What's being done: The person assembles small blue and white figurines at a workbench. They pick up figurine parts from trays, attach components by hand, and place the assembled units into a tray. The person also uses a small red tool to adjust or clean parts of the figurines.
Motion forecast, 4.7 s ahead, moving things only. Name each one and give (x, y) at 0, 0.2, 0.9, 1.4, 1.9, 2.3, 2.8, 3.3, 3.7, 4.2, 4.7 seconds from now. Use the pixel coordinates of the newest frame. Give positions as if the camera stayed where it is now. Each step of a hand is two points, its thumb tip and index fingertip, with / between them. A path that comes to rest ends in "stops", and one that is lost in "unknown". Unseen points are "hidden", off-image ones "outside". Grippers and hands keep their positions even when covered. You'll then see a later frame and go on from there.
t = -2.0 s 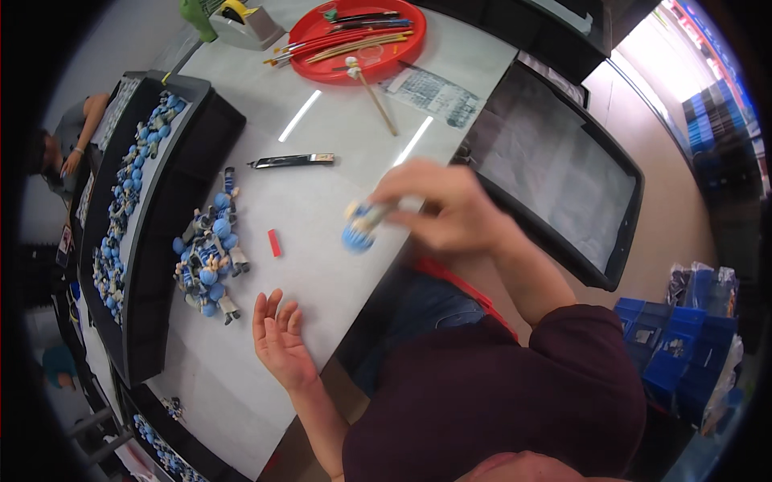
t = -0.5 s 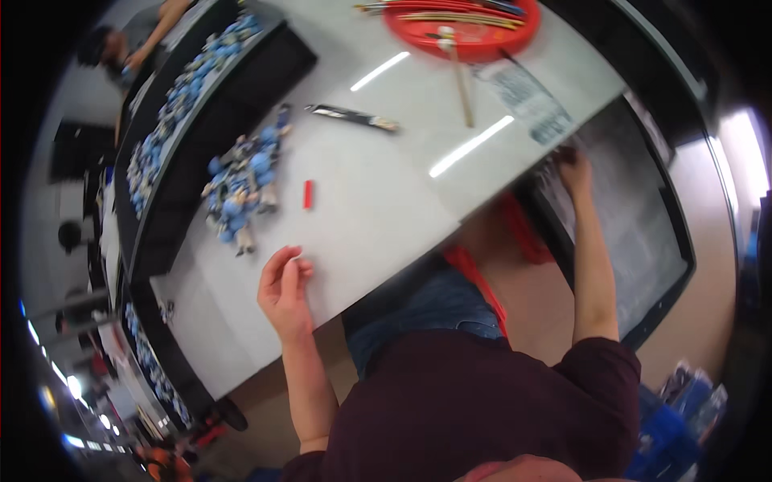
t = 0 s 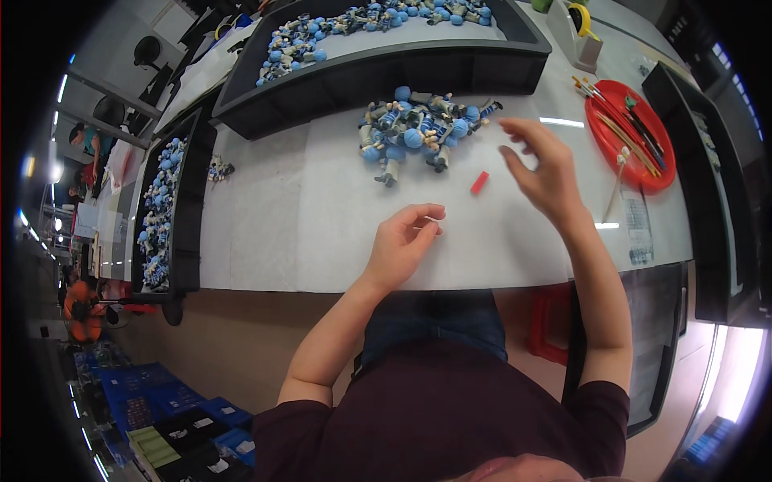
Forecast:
blue-haired figurine: (423, 139) (424, 138) (409, 227) (406, 222) (404, 221) (403, 221) (405, 220) (411, 220) stops
left hand: (434, 227)/(441, 210) (415, 222)/(422, 206) (394, 207)/(411, 197) (388, 205)/(403, 192) (386, 203)/(402, 190) (384, 201)/(400, 189) (383, 201)/(401, 191) (402, 205)/(410, 189) stops
right hand: (506, 152)/(504, 124) (426, 145)/(414, 125) (421, 201)/(420, 194) (422, 235)/(421, 212) (418, 238)/(421, 214) (409, 246)/(420, 218) (410, 245)/(421, 217) (586, 319)/(524, 318) outside/(503, 470) outside/(483, 471) outside/(475, 471)

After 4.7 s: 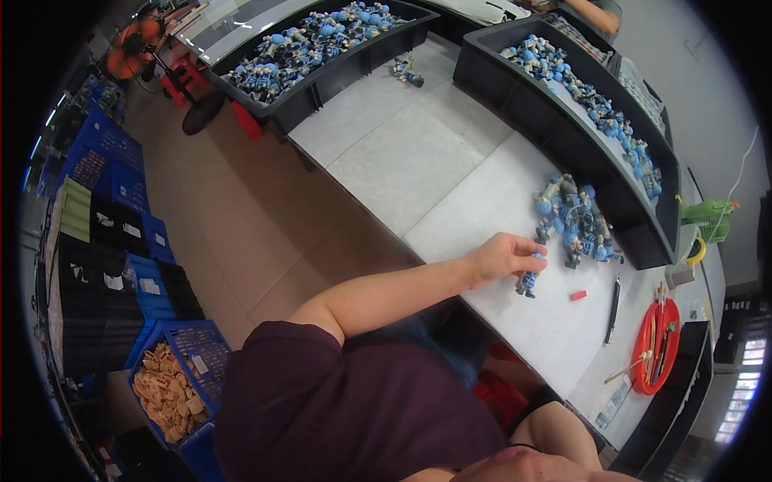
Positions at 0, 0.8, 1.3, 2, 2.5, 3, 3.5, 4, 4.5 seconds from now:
right hand: outside outside outside (589, 469)/(530, 475) (529, 291)/(545, 279) (538, 297)/(539, 285) (533, 300)/(537, 288) (529, 301)/(539, 288) (532, 300)/(543, 288)

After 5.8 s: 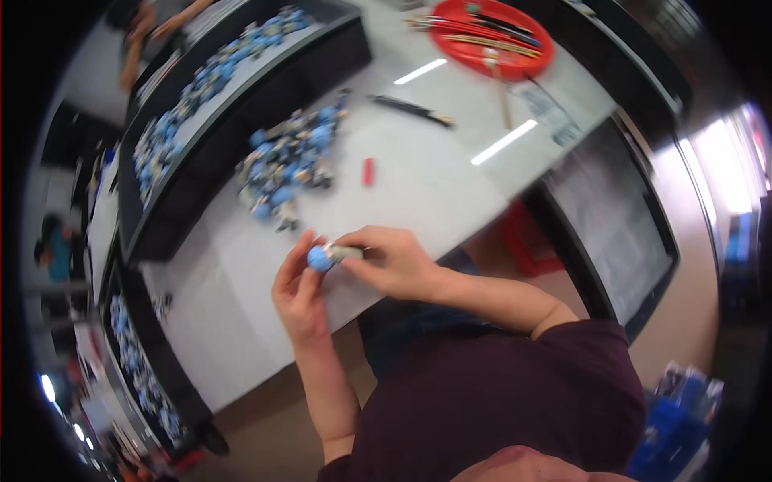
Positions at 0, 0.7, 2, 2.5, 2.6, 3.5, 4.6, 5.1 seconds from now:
blue-haired figurine: (332, 255) (564, 166) hidden hidden hidden hidden hidden hidden
blue-haired figurine: (305, 164) hidden (315, 169) (321, 253) (322, 252) (323, 252) (328, 251) (330, 250)
left hand: (313, 267)/(304, 240) (305, 254)/(303, 238) (343, 246)/(344, 229) (288, 246)/(301, 225) (288, 244)/(304, 225) (299, 242)/(307, 222) (307, 241)/(313, 225) (307, 241)/(311, 225)
right hand: (349, 263)/(343, 245) (561, 159)/(563, 163) (341, 147)/(311, 151) (349, 247)/(342, 234) (352, 249)/(345, 238) (352, 255)/(345, 243) (352, 268)/(347, 237) (351, 272)/(344, 235)

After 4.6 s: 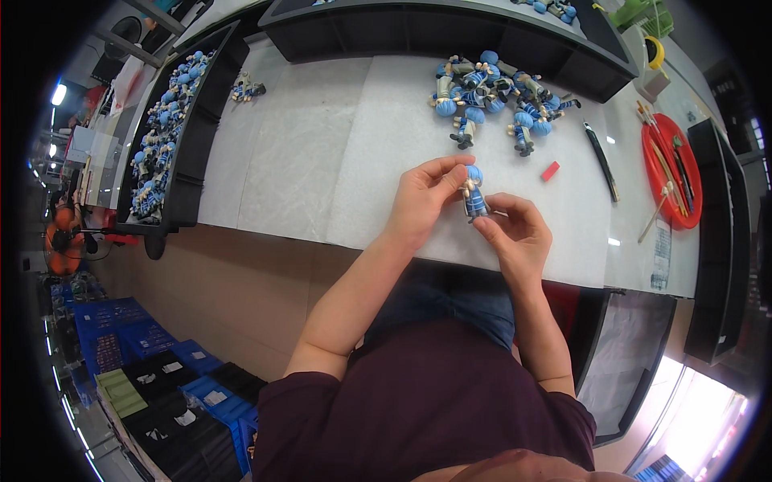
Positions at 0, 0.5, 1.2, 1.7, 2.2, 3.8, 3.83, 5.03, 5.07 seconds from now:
blue-haired figurine: (474, 193) (478, 194) (477, 190) (481, 194) (657, 315) hidden hidden hidden hidden
blue-haired figurine: (522, 133) (522, 133) (522, 133) (522, 133) (522, 133) (528, 136) (529, 137) (477, 181) (478, 181)
left hand: (461, 168)/(472, 161) (463, 169)/(470, 159) (469, 183)/(469, 147) (468, 197)/(475, 153) (440, 180)/(448, 156) (609, 433)/(615, 413) (602, 423)/(612, 404) (457, 163)/(470, 151) (457, 163)/(470, 151)
right hand: (477, 222)/(493, 197) (473, 224)/(492, 193) (505, 214)/(508, 185) (492, 215)/(500, 198) (656, 319)/(657, 322) (531, 146)/(529, 125) (529, 146)/(528, 126) (493, 198)/(488, 185) (492, 199)/(488, 185)

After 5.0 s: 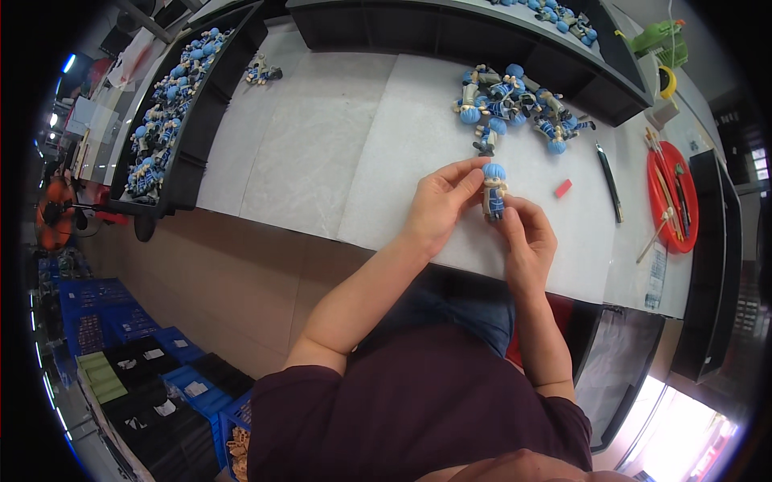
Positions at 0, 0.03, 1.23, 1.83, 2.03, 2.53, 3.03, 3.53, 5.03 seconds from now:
blue-haired figurine: (495, 192) (495, 191) (491, 195) (487, 194) (487, 193) (485, 194) (567, 224) (630, 320) hidden
left hand: (479, 172)/(490, 161) (479, 172)/(490, 161) (472, 177)/(482, 162) (468, 177)/(481, 158) (467, 177)/(482, 158) (469, 175)/(480, 160) (444, 172)/(458, 160) (431, 167)/(443, 156) (479, 187)/(489, 177)
right hand: (509, 210)/(505, 196) (509, 210)/(505, 197) (498, 223)/(514, 193) unknown

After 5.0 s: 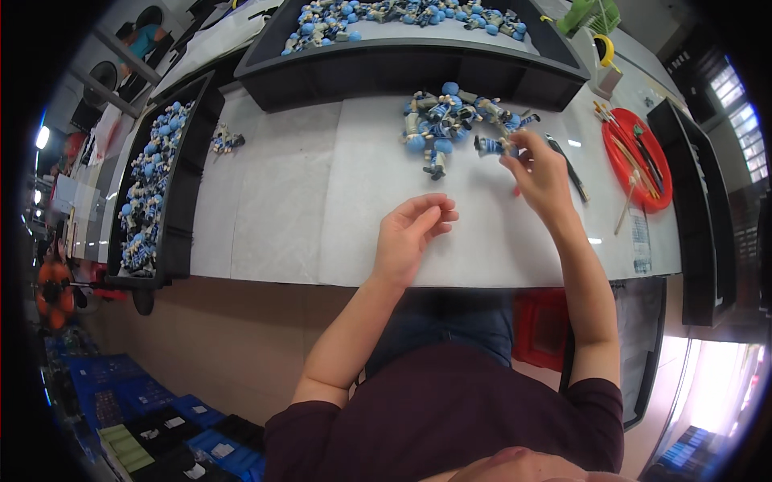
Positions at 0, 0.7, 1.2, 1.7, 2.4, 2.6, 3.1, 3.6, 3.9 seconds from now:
blue-haired figurine: (498, 146) (453, 222) (457, 224) (457, 223) (460, 223) (456, 224) (459, 225) (459, 228) (465, 224)
right hand: (505, 162)/(513, 146) (479, 236)/(473, 222) (467, 247)/(469, 224) (469, 247)/(470, 224) (465, 251)/(475, 223) (465, 251)/(476, 221) (479, 240)/(478, 220) (481, 239)/(479, 219) (493, 227)/(482, 214)

